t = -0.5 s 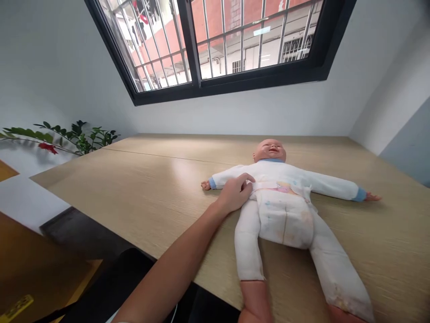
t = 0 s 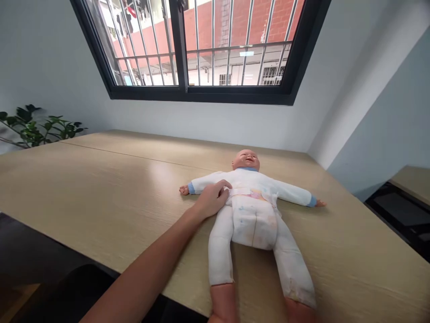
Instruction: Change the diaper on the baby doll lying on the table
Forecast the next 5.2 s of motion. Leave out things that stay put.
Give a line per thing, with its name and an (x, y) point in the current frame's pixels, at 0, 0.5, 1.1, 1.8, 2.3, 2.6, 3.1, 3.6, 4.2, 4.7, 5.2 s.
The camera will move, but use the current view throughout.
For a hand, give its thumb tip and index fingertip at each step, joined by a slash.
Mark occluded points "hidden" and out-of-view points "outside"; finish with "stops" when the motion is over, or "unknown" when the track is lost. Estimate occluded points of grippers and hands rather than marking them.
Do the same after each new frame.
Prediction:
left hand: (228, 192)/(233, 190) (232, 189)/(237, 189) (244, 203)/(263, 202) (242, 199)/(245, 204) (243, 197)/(243, 203) (243, 198)/(243, 203) (241, 197)/(243, 203) (233, 189)/(229, 196) (236, 192)/(224, 200) (231, 187)/(224, 197) (243, 196)/(241, 196)

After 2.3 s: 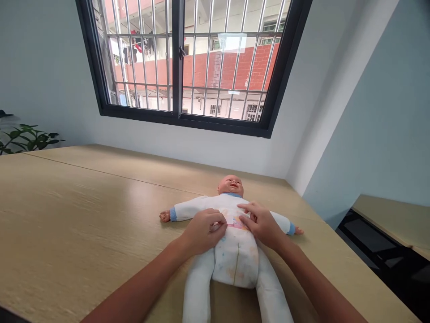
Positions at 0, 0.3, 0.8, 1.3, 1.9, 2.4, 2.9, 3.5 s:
left hand: (224, 225)/(224, 232) (224, 226)/(224, 232) (223, 225)/(224, 231) (215, 216)/(211, 224) (218, 220)/(206, 228) (214, 214)/(206, 224) (225, 224)/(223, 224) (194, 214)/(201, 207)
right hand: (242, 217)/(237, 210) (238, 212)/(235, 215) (255, 198)/(255, 202) (308, 215)/(308, 216) (298, 230)/(296, 228) (261, 243)/(261, 253) (258, 231)/(258, 237) (280, 233)/(283, 236)

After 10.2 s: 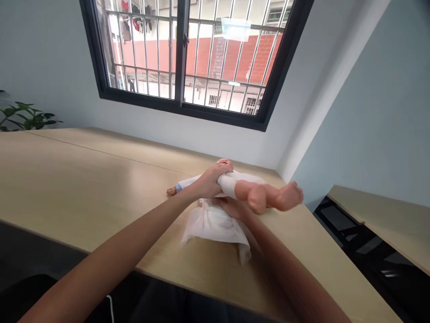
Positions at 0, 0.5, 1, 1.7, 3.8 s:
baby doll in white onesie: (232, 182) (227, 192) (222, 193) (245, 194) (245, 194)
left hand: (227, 190)/(236, 181) (214, 208)/(233, 200) (186, 210)/(200, 218) (201, 187)/(199, 182) (221, 213)/(233, 196)

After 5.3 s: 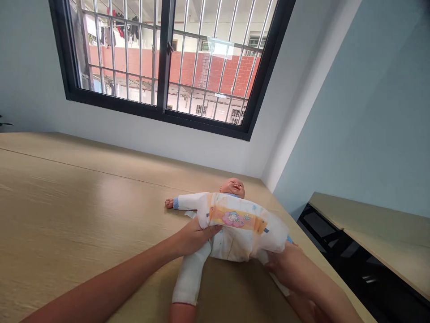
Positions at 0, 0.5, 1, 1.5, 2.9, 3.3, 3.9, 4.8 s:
white printed diaper: (235, 227) (230, 225) (227, 230) (227, 235) (229, 230) (222, 231) (220, 237) (221, 239)
left hand: (224, 225)/(234, 212) (221, 215)/(231, 211) (212, 209)/(215, 217) (249, 236)/(252, 225) (237, 214)/(234, 212) (228, 208)/(230, 199) (248, 228)/(244, 225) (257, 247)/(249, 241)
right hand: (274, 268)/(257, 244) (245, 211)/(239, 217) (239, 211)/(234, 213) (249, 213)/(245, 216) unknown

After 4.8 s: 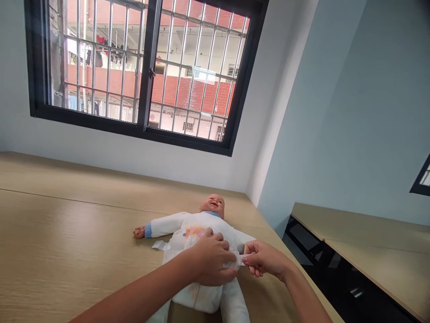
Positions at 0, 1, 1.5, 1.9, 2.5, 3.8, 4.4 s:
white printed diaper: (199, 268) (195, 272) (196, 273) (195, 271) (195, 268) (190, 276) (192, 280)
left hand: (236, 275)/(229, 268) (237, 276)/(227, 269) (235, 289)/(232, 273) (236, 287)/(230, 271) (180, 236)/(178, 240) (159, 236)/(160, 229) (158, 238)/(159, 230)
right hand: (242, 261)/(248, 260) (225, 244)/(226, 248) (228, 246)/(229, 245) (220, 247)/(219, 240) (220, 249)/(213, 252) (171, 245)/(176, 257) (174, 248)/(183, 259)

